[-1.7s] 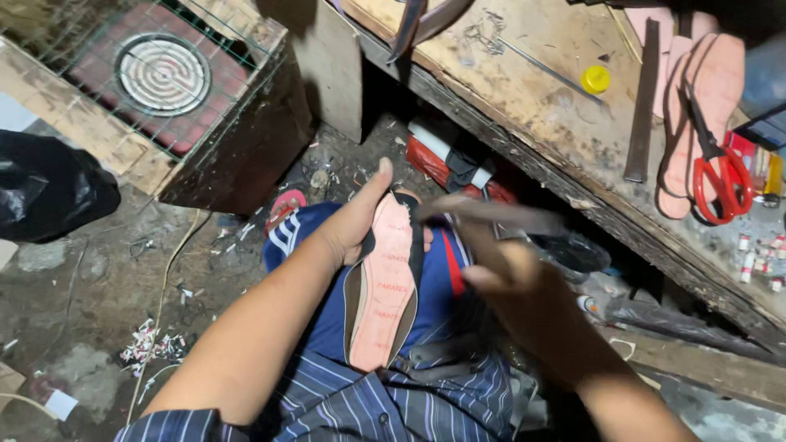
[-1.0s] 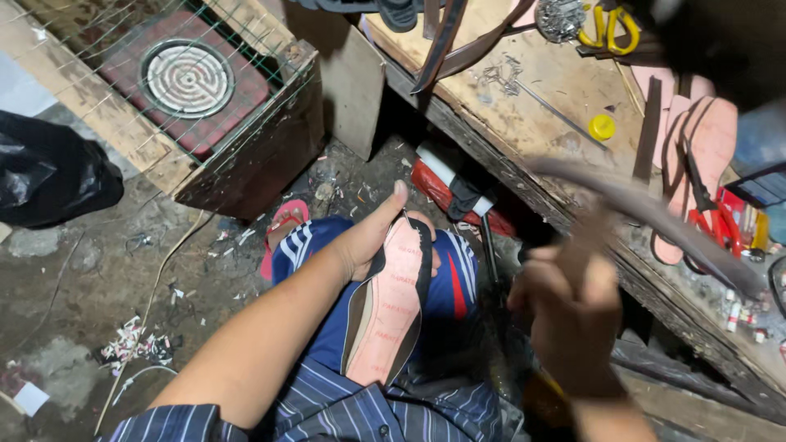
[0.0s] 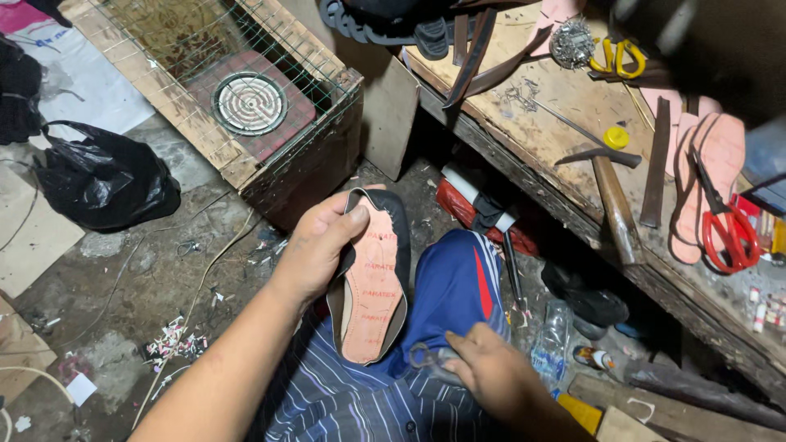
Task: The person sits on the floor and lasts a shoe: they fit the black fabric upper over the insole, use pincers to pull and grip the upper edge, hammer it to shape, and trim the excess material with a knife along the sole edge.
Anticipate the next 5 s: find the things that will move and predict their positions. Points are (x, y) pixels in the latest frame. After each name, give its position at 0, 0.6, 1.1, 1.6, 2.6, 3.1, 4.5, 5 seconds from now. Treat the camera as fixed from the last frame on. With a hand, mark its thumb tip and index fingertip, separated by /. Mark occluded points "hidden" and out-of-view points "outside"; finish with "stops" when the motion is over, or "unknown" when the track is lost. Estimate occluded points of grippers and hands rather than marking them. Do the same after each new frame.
black shoe on wooden last with pink insole: (371, 277) (378, 320) (382, 343) (416, 309) (423, 295) (410, 290) (390, 292) (403, 264)
metal pincers with grey handles: (442, 362) (472, 375) (494, 363) (490, 298) (488, 282) (480, 283) (471, 304) (472, 281)
left hand: (364, 210)/(387, 195) (416, 330)/(427, 270) (443, 361)/(460, 297) (466, 298)/(475, 263) (461, 287)/(472, 243) (453, 288)/(474, 249) (448, 301)/(471, 265) (450, 274)/(474, 240)
right hand: (446, 367)/(445, 333) (474, 417)/(460, 388) (502, 400)/(502, 335) (471, 308)/(476, 314) (468, 281)/(468, 274) (477, 297)/(495, 285) (470, 321)/(478, 308) (465, 295)/(474, 279)

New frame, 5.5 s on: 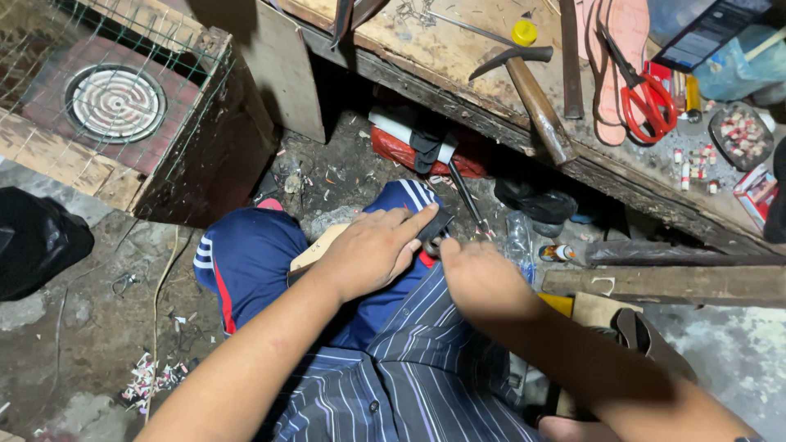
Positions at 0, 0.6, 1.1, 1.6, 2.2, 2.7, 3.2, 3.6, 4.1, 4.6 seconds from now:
black shoe on wooden last with pink insole: (362, 252) (358, 261) (368, 235) (363, 252) (364, 231) (359, 251) (361, 259) (360, 249) (357, 251) (357, 243)
metal pincers with grey handles: (436, 247) (442, 242) (435, 233) (446, 243) (437, 227) (449, 242) (456, 248) (439, 237) stops
left hand: (411, 252)/(432, 208) (421, 247)/(410, 214) (416, 221)/(420, 194) (422, 234)/(414, 210) (413, 216)/(412, 197) (423, 236)/(417, 223) (435, 245)/(423, 226) (426, 223)/(422, 209) (423, 229)/(423, 213) (423, 223)/(424, 206)
right hand: (456, 267)/(456, 257) (462, 260)/(454, 235) (433, 254)/(438, 238) (447, 261)/(448, 228) (428, 243)/(440, 232) (453, 263)/(465, 249) (455, 272)/(461, 257) (447, 254)/(450, 239) (445, 252)/(450, 244) (438, 250)/(446, 239)

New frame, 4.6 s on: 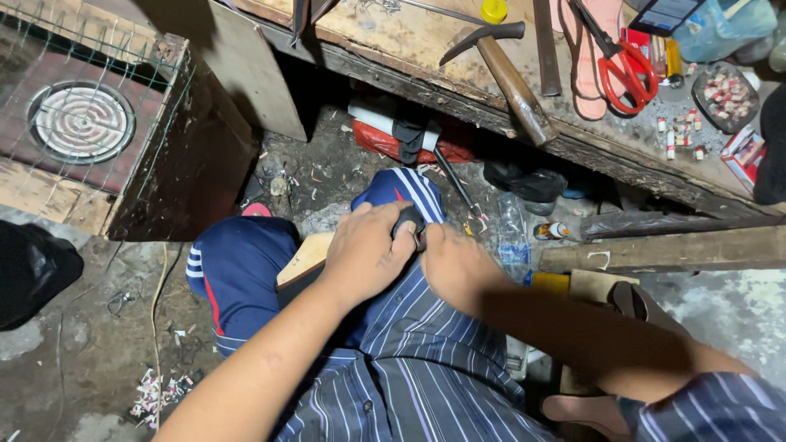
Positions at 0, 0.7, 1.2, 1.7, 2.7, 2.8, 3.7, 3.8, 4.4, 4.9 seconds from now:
black shoe on wooden last with pink insole: (344, 255) (356, 257) (358, 295) (351, 255) (358, 270) (357, 271) (350, 265) (353, 264) (351, 252) (364, 253)
metal pincers with grey handles: (422, 239) (428, 237) (445, 278) (438, 246) (449, 257) (452, 260) (444, 252) (453, 257) (423, 244) (457, 266)
left hand: (409, 229)/(409, 211) (420, 226)/(418, 211) (434, 278)/(431, 245) (415, 232)/(419, 211) (422, 253)/(425, 230) (422, 256)/(424, 232) (415, 244)/(419, 228) (416, 246)/(421, 227) (408, 226)/(411, 212) (415, 237)/(424, 218)
right hand: (429, 252)/(436, 240) (438, 253)/(442, 240) (458, 289)/(458, 277) (445, 266)/(446, 252) (456, 276)/(445, 261) (454, 281)/(442, 268) (439, 275)/(430, 266) (439, 282)/(443, 286) (426, 262)/(441, 252) (432, 286)/(460, 291)

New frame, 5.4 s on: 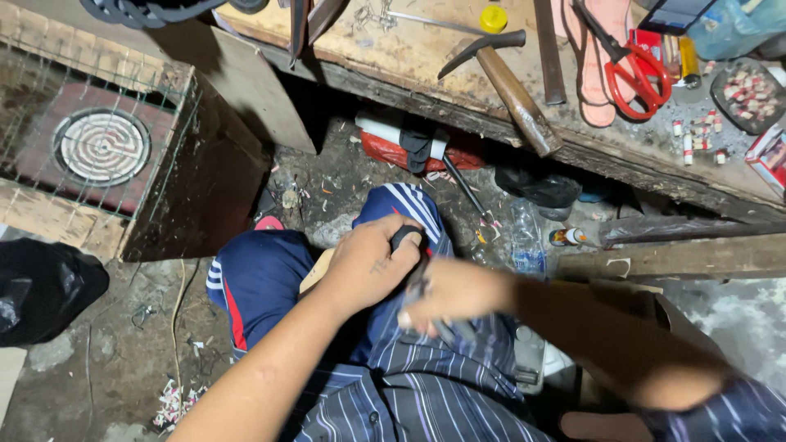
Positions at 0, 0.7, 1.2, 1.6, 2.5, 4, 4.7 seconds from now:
black shoe on wooden last with pink insole: (362, 264) (382, 265) (386, 261) (385, 269) (393, 297) (336, 301) (343, 275)
cobbler's hammer with wooden handle: (512, 88) (510, 86) (500, 231) (503, 275) (546, 248) (455, 249) (432, 241)
metal pincers with grey handles: (436, 307) (549, 86) stops
left hand: (415, 239)/(417, 229) (423, 260)/(418, 258) (428, 253)/(419, 240) (422, 251)/(414, 248) (418, 261)/(416, 248) (288, 207)/(325, 202) (266, 168)/(343, 185)
right hand: (404, 326)/(421, 330) (508, 126)/(533, 91) (505, 269)/(495, 266) (485, 308)/(485, 291) (510, 286)/(508, 272) (451, 300)/(445, 270) (371, 261)/(386, 245)

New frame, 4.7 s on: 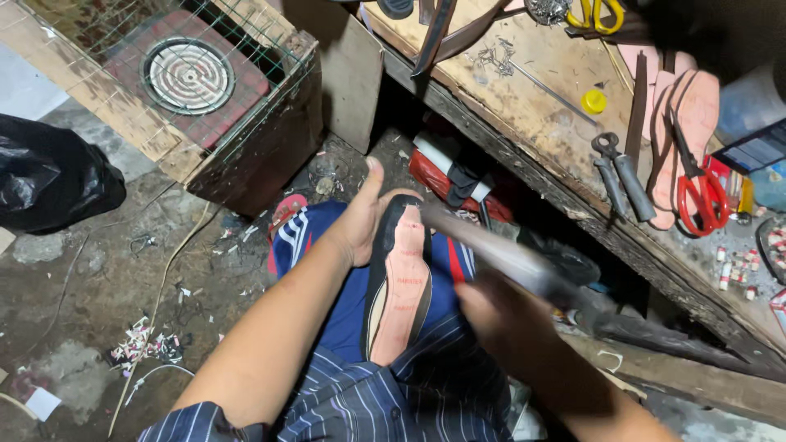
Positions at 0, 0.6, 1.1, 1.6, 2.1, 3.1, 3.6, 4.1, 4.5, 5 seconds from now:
black shoe on wooden last with pink insole: (398, 280) (396, 280) (381, 292) (346, 273) (390, 284) (401, 286) (347, 250) (283, 260) (314, 326) (399, 349)
cobbler's hammer with wooden handle: (504, 280) (478, 210) (532, 261) (494, 287) (540, 265) (529, 315) (574, 176) stops
left hand: (369, 161)/(425, 200) (373, 161)/(429, 206) (338, 187)/(395, 202) (382, 280)/(382, 238) (423, 297)/(415, 245) (459, 308)/(465, 263) (350, 244)/(355, 188) (280, 243)/(272, 191) (250, 342)/(242, 250) (315, 395)/(353, 333)
right hand: (458, 280)/(471, 271) (472, 270)/(484, 249) (505, 309)/(503, 294) (488, 341)/(500, 272) (543, 326)/(553, 259) (543, 351)/(550, 313) (576, 214)/(591, 176) (500, 233)/(506, 212) (409, 330)/(362, 336) (517, 300)/(490, 253)

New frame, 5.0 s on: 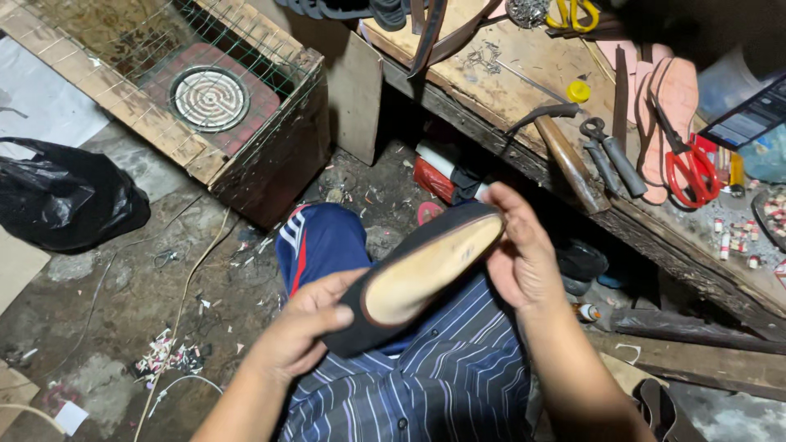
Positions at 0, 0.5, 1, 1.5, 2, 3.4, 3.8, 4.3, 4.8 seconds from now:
black shoe on wooden last with pink insole: (418, 277) (404, 287) (384, 284) (367, 268) (349, 272) (372, 268) (359, 262) (341, 263) (343, 241)
left hand: (347, 311)/(376, 273) (372, 310)/(388, 285) (359, 252)/(377, 233) (338, 224)/(357, 221) (353, 251)/(326, 185) (385, 237)/(389, 186) (362, 244)/(354, 186) (310, 173)/(336, 193) (320, 159)/(337, 175)
right hand: (516, 224)/(491, 196) (462, 225)/(433, 216) (433, 245)/(415, 238) (414, 247)/(407, 244) (377, 246)/(372, 215) (384, 208)/(390, 205) (436, 203)/(428, 185) (547, 82)/(543, 68) (537, 79)/(543, 65)

